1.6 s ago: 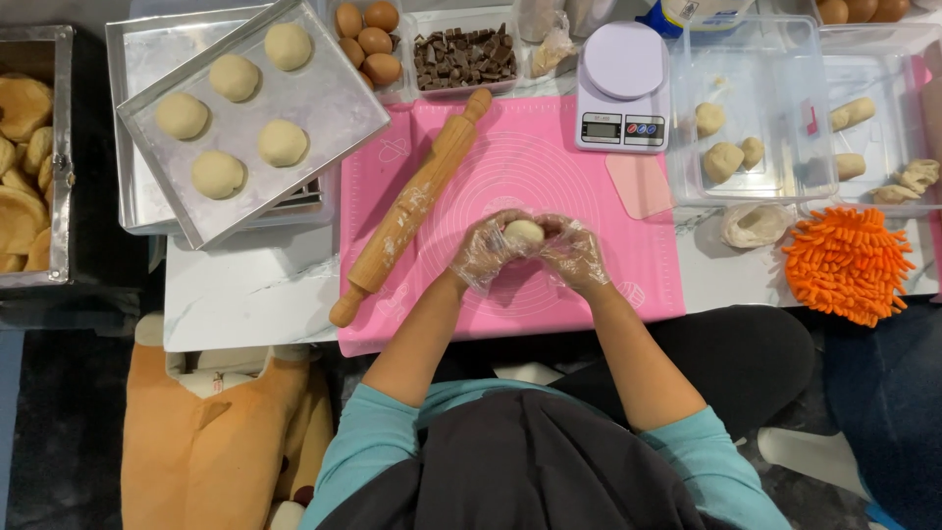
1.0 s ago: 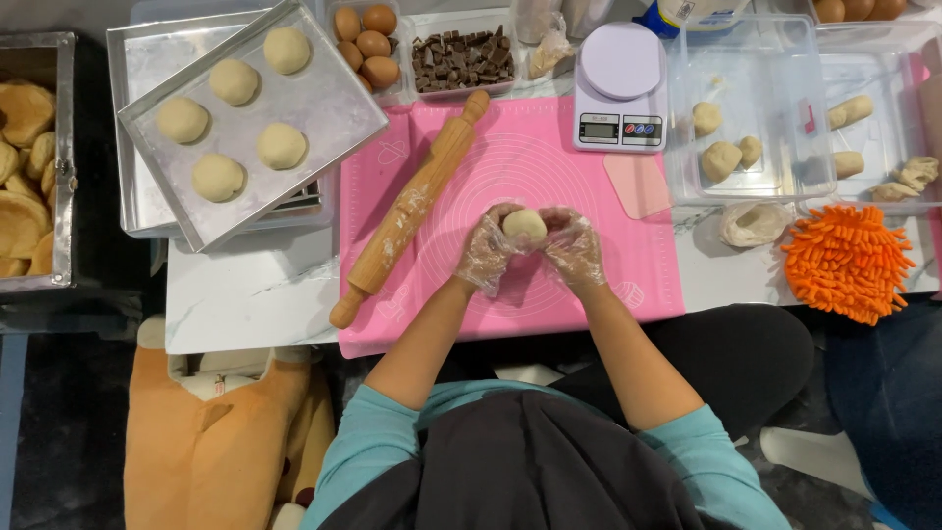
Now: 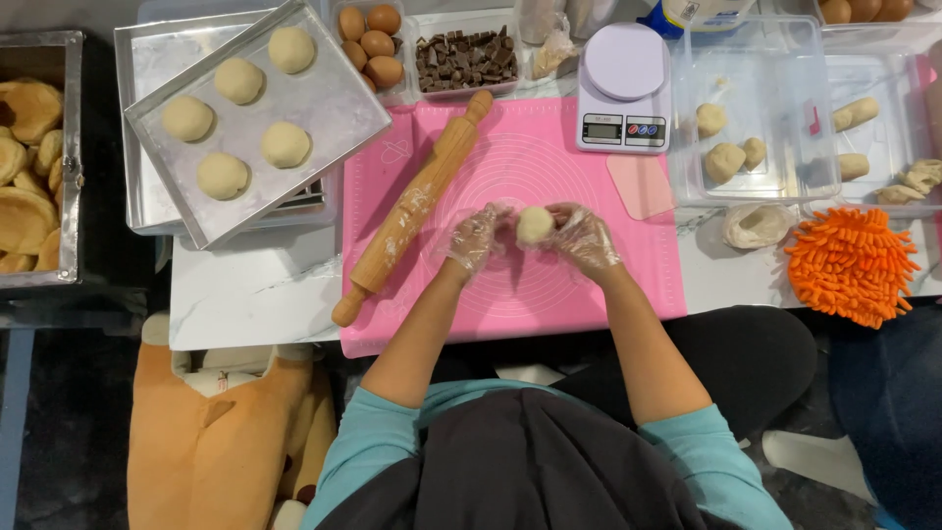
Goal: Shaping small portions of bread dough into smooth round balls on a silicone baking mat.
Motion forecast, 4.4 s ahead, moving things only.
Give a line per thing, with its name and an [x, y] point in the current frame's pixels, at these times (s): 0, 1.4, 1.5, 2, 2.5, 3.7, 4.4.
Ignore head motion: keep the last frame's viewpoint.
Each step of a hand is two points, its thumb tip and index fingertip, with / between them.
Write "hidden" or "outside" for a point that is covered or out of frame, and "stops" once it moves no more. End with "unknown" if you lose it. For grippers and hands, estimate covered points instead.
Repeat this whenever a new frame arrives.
left hand: [494, 214]/[508, 210] [519, 229]/[525, 192] [520, 228]/[525, 193] [524, 247]/[522, 197] [526, 247]/[525, 191] [513, 227]/[513, 192] [521, 249]/[516, 199]
right hand: [542, 235]/[555, 203] [505, 266]/[544, 198] [515, 255]/[553, 195] [528, 251]/[540, 194] [530, 251]/[542, 201] [536, 237]/[564, 183] [523, 259]/[538, 200]

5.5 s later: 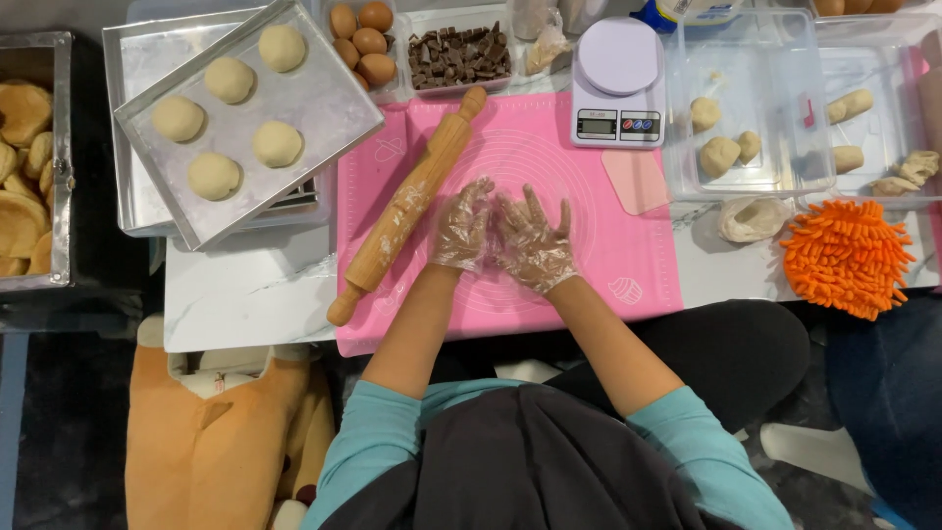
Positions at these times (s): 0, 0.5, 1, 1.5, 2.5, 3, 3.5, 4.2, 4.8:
small pale dough ball: hidden [529, 217] hidden hidden [580, 188] stops
left hand: [488, 210]/[489, 188] [528, 238]/[523, 194] [483, 205]/[482, 168] [480, 193]/[478, 167] [476, 187]/[466, 160] [471, 192]/[459, 158] [471, 187]/[454, 155] [473, 187]/[463, 159] [477, 190]/[472, 164]
right hand: [488, 257]/[489, 208] [515, 251]/[545, 201] [508, 228]/[505, 210] [500, 223]/[503, 205] [754, 208]/[758, 215] [741, 227]/[773, 211] [573, 224]/[577, 209] [495, 268]/[501, 213] [556, 200]/[565, 170]

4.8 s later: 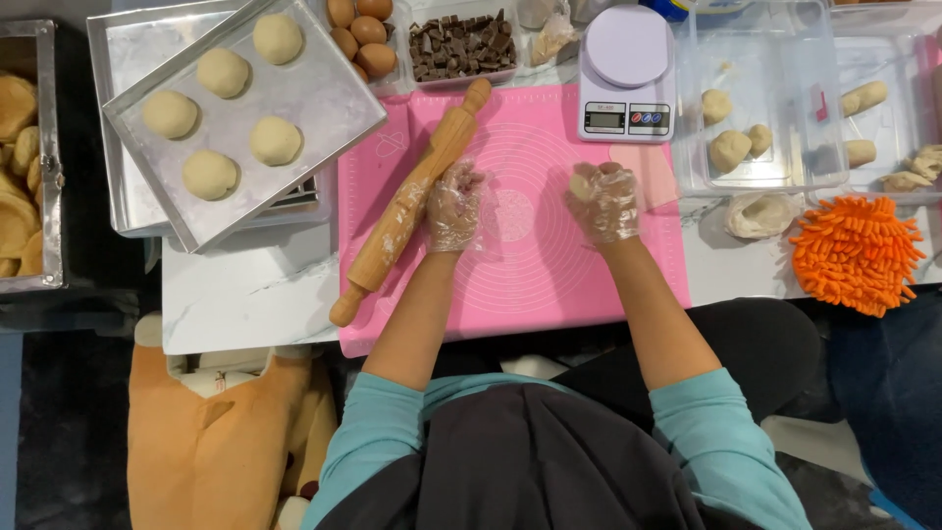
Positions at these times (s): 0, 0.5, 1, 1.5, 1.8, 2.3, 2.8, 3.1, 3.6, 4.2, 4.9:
small pale dough ball: [586, 187] [529, 224] [529, 229] [526, 234] [526, 234] [523, 222] [536, 217] [535, 221] [532, 217] [533, 215] [529, 222]
left hand: [481, 189]/[476, 162] [515, 235]/[525, 200] [537, 251]/[535, 208] [531, 251]/[529, 216] [530, 251]/[528, 215] [532, 235]/[525, 195] [530, 225]/[527, 191] [537, 232]/[531, 194] [530, 222]/[523, 193] [537, 224]/[530, 189] [536, 228]/[530, 196]
right hand: [561, 198]/[571, 167] [524, 248]/[552, 191] [516, 252]/[532, 200] [518, 257]/[529, 229] [523, 257]/[538, 231] [514, 236]/[532, 206] [530, 233]/[544, 194] [526, 244]/[540, 201] [520, 246]/[535, 198] [527, 232]/[544, 196] [526, 241]/[539, 196]

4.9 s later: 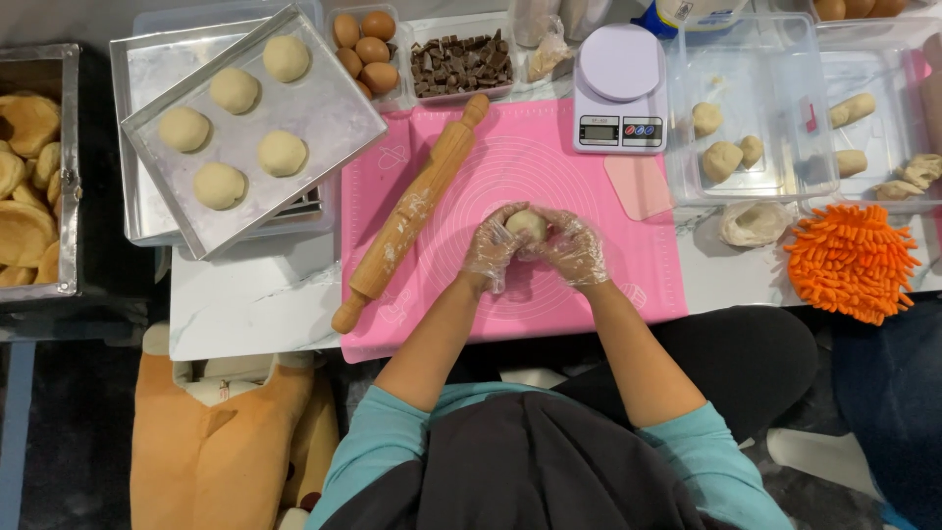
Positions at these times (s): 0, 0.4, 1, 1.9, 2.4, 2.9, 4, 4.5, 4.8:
left hand: [532, 235]/[527, 204] [536, 235]/[529, 203] [531, 224]/[527, 202] [527, 227]/[522, 201] [510, 208]/[521, 196] [487, 213]/[491, 199] stops
right hand: [523, 248]/[536, 204] [518, 242]/[533, 209] [521, 247]/[542, 208] [523, 247]/[539, 204] [511, 256]/[529, 202] [507, 263]/[503, 230] [523, 255]/[528, 247] [531, 252]/[534, 236] [550, 234]/[563, 229]

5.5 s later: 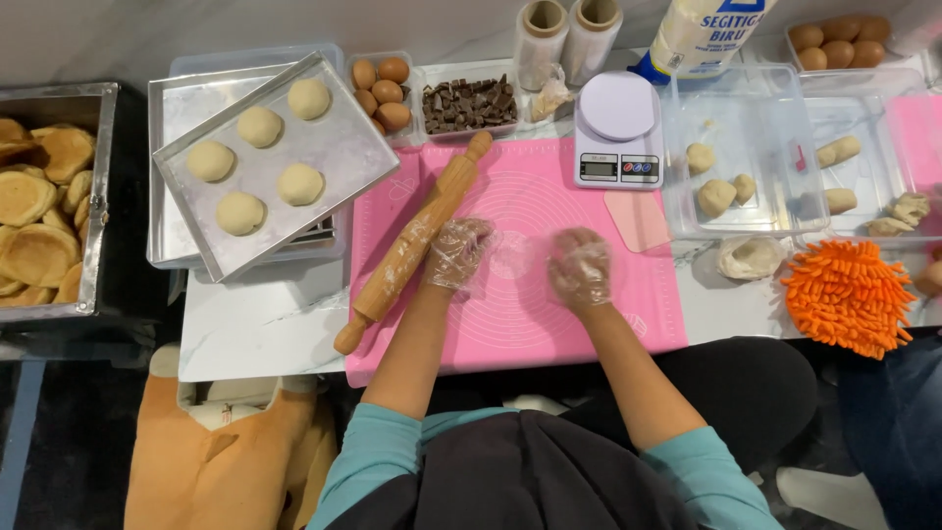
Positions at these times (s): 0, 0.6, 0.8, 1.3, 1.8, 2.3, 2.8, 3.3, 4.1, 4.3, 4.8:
right hand: [546, 266]/[552, 251] [532, 278]/[535, 263] [528, 292]/[529, 285] [526, 292]/[528, 265] [544, 284]/[561, 254] [531, 279]/[545, 265] [520, 303]/[518, 273] [555, 271]/[566, 259] [542, 263]/[551, 242] [537, 271]/[550, 259] [525, 285]/[526, 255]

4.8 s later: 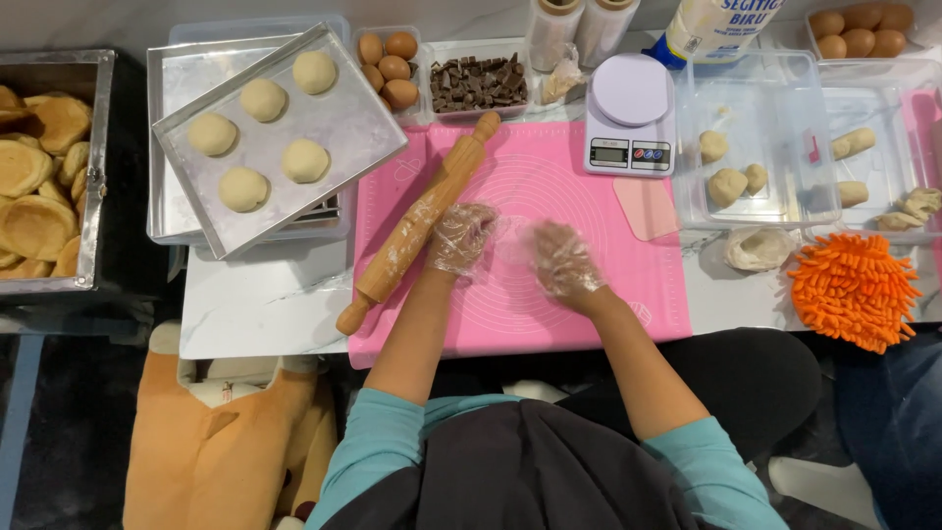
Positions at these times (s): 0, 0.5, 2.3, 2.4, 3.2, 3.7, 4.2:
right hand: [531, 270]/[532, 240] [546, 262]/[548, 226] [559, 243]/[563, 234] [537, 256]/[550, 230] [534, 269]/[538, 263] [540, 258]/[547, 240] [538, 260]/[547, 247]

